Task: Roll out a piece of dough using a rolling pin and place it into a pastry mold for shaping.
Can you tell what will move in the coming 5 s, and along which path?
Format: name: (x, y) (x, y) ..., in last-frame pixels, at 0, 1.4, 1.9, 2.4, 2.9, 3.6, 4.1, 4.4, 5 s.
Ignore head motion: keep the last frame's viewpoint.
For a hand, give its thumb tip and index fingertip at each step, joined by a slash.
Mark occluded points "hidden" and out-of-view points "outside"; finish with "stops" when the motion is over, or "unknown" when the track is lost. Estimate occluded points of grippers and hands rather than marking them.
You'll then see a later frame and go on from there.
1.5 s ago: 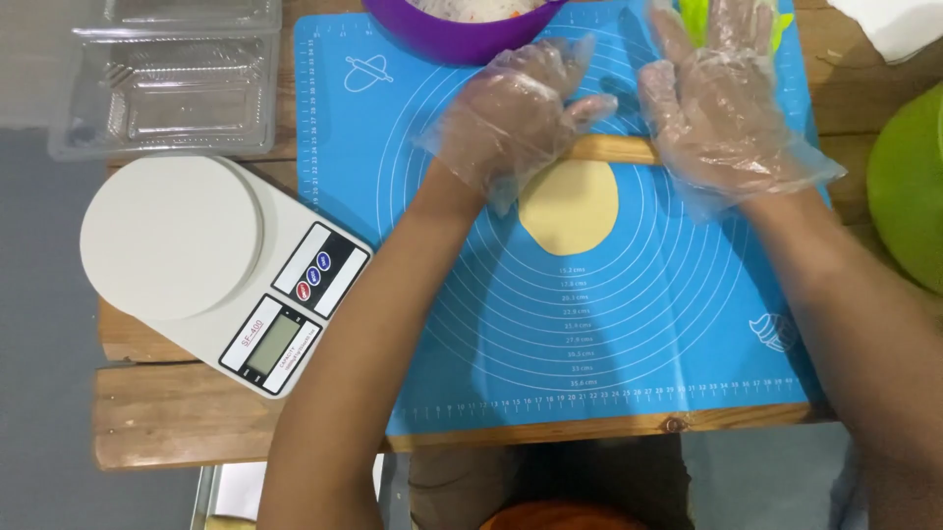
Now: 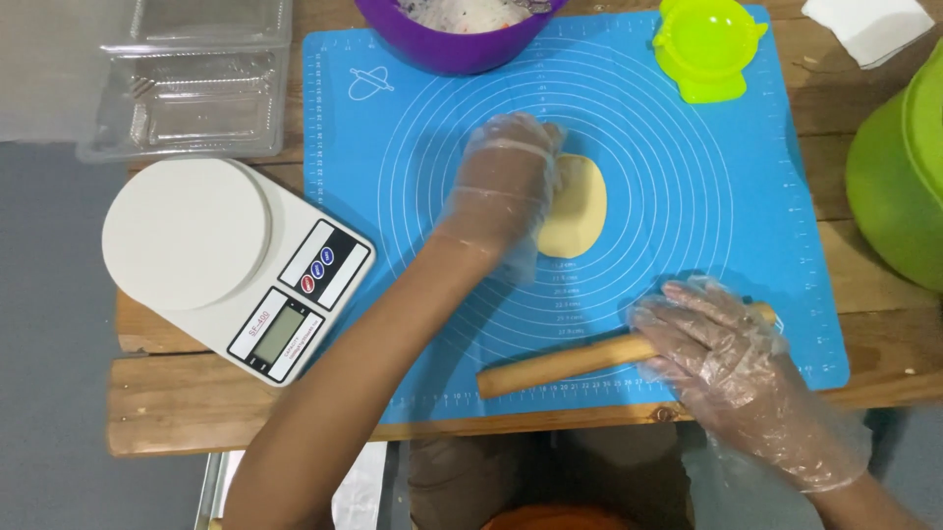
wooden rolling pin: (626, 349) (602, 192) (599, 191) (606, 240) (610, 287) (610, 298) (610, 235) (599, 198) (594, 179)
flat round piece of dough: (564, 205) (552, 212) (552, 212) (552, 212) (561, 216) (595, 207) (555, 200) stops
left hand: (523, 274)/(545, 158) (589, 145)/(556, 74) (579, 158)/(557, 81) (560, 284)/(547, 199) (551, 181)/(571, 138) (535, 208)/(579, 171) (560, 173)/(545, 180) (592, 178)/(577, 106) (590, 141)/(569, 69)
right hand: (645, 361)/(633, 317) (633, 150)/(635, 68) (636, 160)/(638, 83) (636, 267)/(635, 194) (640, 337)/(622, 279) (637, 321)/(625, 289) (647, 256)/(629, 214) (625, 172)/(634, 94) (617, 140)/(637, 58)

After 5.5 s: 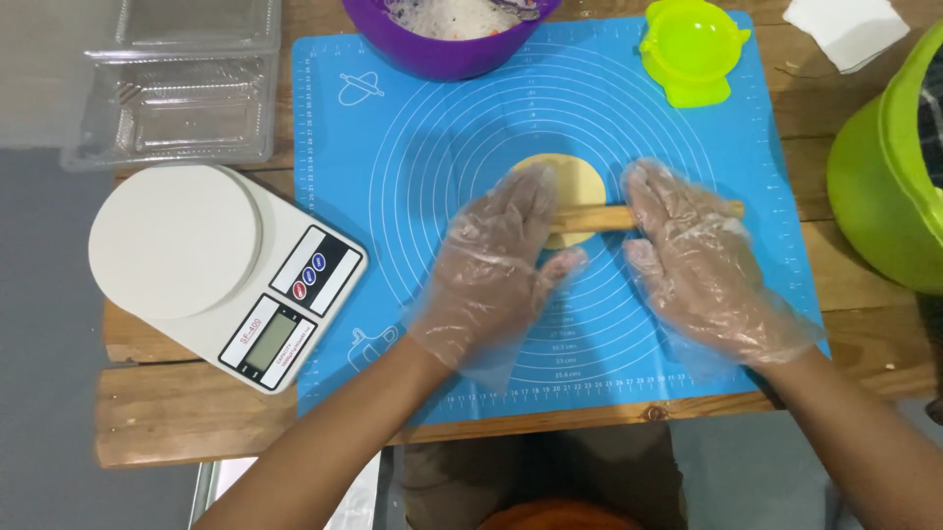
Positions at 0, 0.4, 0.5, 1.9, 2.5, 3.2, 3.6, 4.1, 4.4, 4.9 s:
wooden rolling pin: (601, 218) (607, 241) (608, 242) (596, 263) (591, 184) (597, 200) (598, 216) (582, 165) (579, 152) (600, 217)
flat round piece of dough: (558, 199) (558, 199) (558, 199) (558, 199) (558, 199) (558, 215) (561, 224) (560, 204) stops
left hand: (582, 256)/(551, 171) (582, 259)/(562, 232) (582, 225)/(560, 219) (518, 171)/(511, 189) (587, 138)/(554, 62) (569, 190)/(540, 112) (567, 237)/(553, 144) (550, 137)/(546, 69) (549, 152)/(512, 135) (571, 230)/(568, 152)
right hand: (633, 242)/(632, 173) (647, 275)/(633, 217) (646, 276)/(632, 222) (641, 280)/(624, 242) (629, 140)/(643, 64) (622, 200)/(637, 120) (627, 234)/(635, 154) (614, 119)/(635, 38) (610, 158)/(618, 81) (642, 243)/(632, 180)

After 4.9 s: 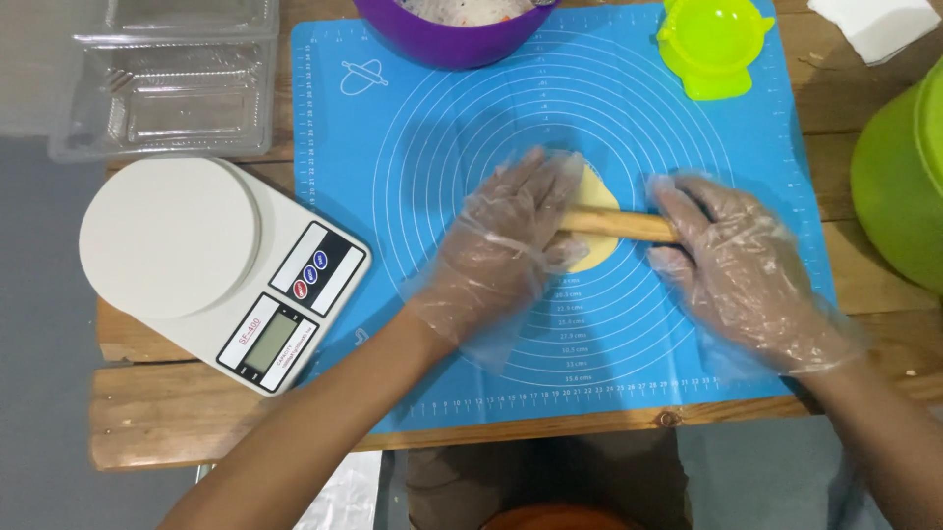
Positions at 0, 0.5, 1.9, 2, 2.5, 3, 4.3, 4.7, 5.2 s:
wooden rolling pin: (616, 224) (626, 173) (631, 262) (627, 282) (660, 324) (652, 315) (602, 169) (605, 150) (606, 171)
flat round piece of dough: (578, 215) (578, 215) (578, 215) (578, 215) (576, 211) (619, 226) (566, 186) stops
left hand: (585, 238)/(584, 155) (610, 124)/(581, 47) (546, 181)/(518, 163) (529, 180)/(550, 151) (572, 155)/(559, 160) (588, 221)/(597, 207) (594, 113)/(571, 43) (591, 95)/(567, 14) (575, 145)/(557, 66)
right hand: (659, 252)/(651, 185) (692, 133)/(702, 52) (665, 286)/(663, 247) (672, 297)/(653, 270) (685, 330)/(658, 295) (689, 320)/(656, 286) (627, 116)/(642, 33) (640, 77)/(651, 1) (627, 137)/(647, 54)

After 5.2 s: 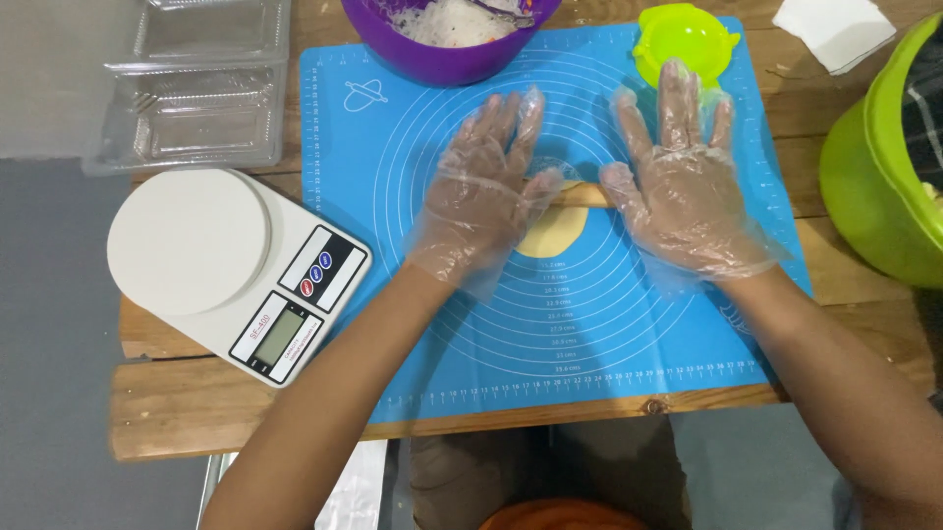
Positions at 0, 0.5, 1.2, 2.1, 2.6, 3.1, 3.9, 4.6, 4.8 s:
wooden rolling pin: (589, 194) (588, 159) (599, 230) (605, 179) (596, 221) (600, 256) (601, 308) stops
flat round piece of dough: (545, 221) (545, 221) (545, 221) (545, 221) (545, 221) (545, 221) (548, 222) (605, 203) (572, 212)
left hand: (558, 171)/(539, 99) (552, 136)/(526, 86) (492, 189)/(488, 203) (571, 145)/(543, 73) (550, 242)/(535, 174) (552, 322)/(539, 239) (549, 186)/(544, 165) (564, 148)/(577, 164) (516, 168)/(526, 154)
right hand: (607, 163)/(623, 86) (621, 89)/(635, 25) (642, 246)/(630, 205) (649, 114)/(662, 42) (637, 210)/(631, 150) (645, 272)/(625, 217) (665, 355)/(637, 294) (635, 341)/(625, 288) (640, 325)/(625, 287)

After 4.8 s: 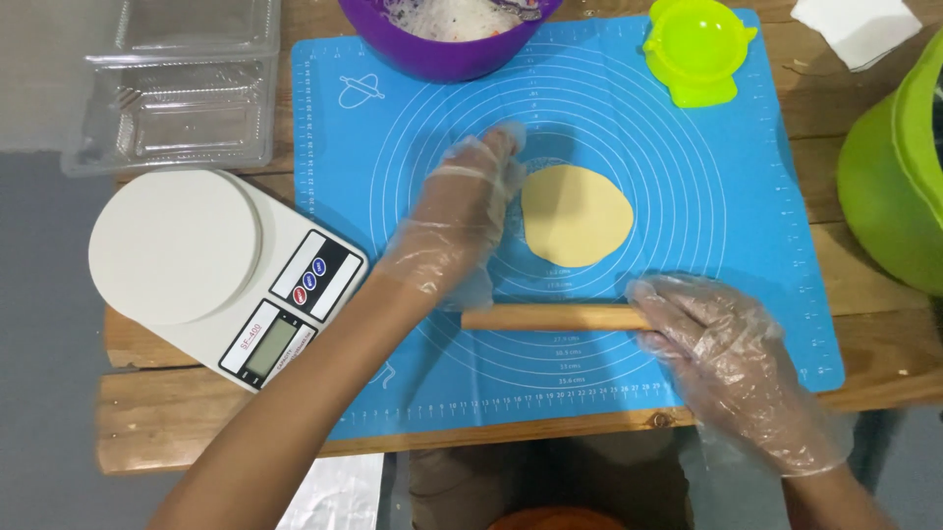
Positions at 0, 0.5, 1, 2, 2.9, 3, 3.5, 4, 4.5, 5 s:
wooden rolling pin: (610, 317) (613, 232) (610, 173) (616, 216) (611, 149) (612, 151) (599, 155) (589, 194) (587, 163) (586, 144)
flat round piece of dough: (576, 215) (576, 215) (576, 215) (586, 231) (578, 211) stops
left hand: (517, 168)/(528, 152) (585, 232)/(575, 154) (605, 124)/(581, 57) (574, 219)/(565, 142) (589, 136)/(555, 63) (578, 150)/(538, 92) (554, 149)/(524, 139) (560, 203)/(528, 127) (541, 153)/(529, 102) (535, 142)/(536, 101)
right hand: (646, 331)/(631, 292) (641, 247)/(634, 184) (650, 102)/(657, 22) (647, 210)/(653, 133) (670, 81)/(667, 21) (673, 103)/(663, 46) (645, 170)/(632, 140) (643, 175)/(632, 108) (633, 116)/(641, 27) (620, 80)/(634, 1)

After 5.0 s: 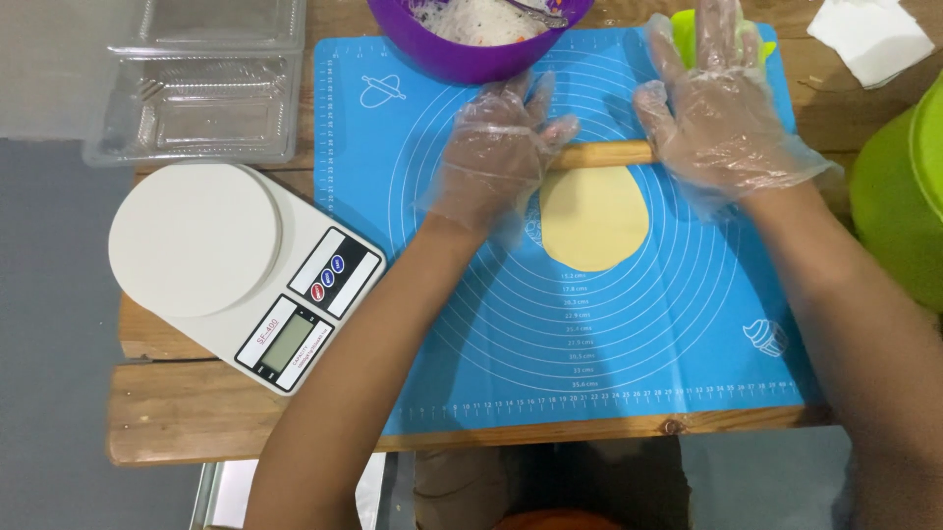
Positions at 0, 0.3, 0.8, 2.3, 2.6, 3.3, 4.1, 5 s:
wooden rolling pin: (604, 153) (609, 149) (648, 120) (658, 135) (655, 134) (622, 221) (620, 224) (631, 171)
flat round piece of dough: (594, 215) (594, 215) (598, 214) (565, 216) (564, 213) (576, 216) stops
left hand: (553, 149)/(557, 109) (541, 127)/(543, 94) (596, 137)/(552, 167) (510, 172)/(516, 139) (582, 261)/(602, 207) (556, 244)/(556, 181) (588, 177)/(558, 114) (600, 105)/(601, 46)
right hand: (642, 91)/(658, 15) (660, 121)/(656, 57) (691, 135)/(683, 116) (698, 153)/(680, 123) (696, 151)/(678, 123) (667, 225)/(640, 198) (672, 197)/(673, 121) (680, 106)/(697, 42)

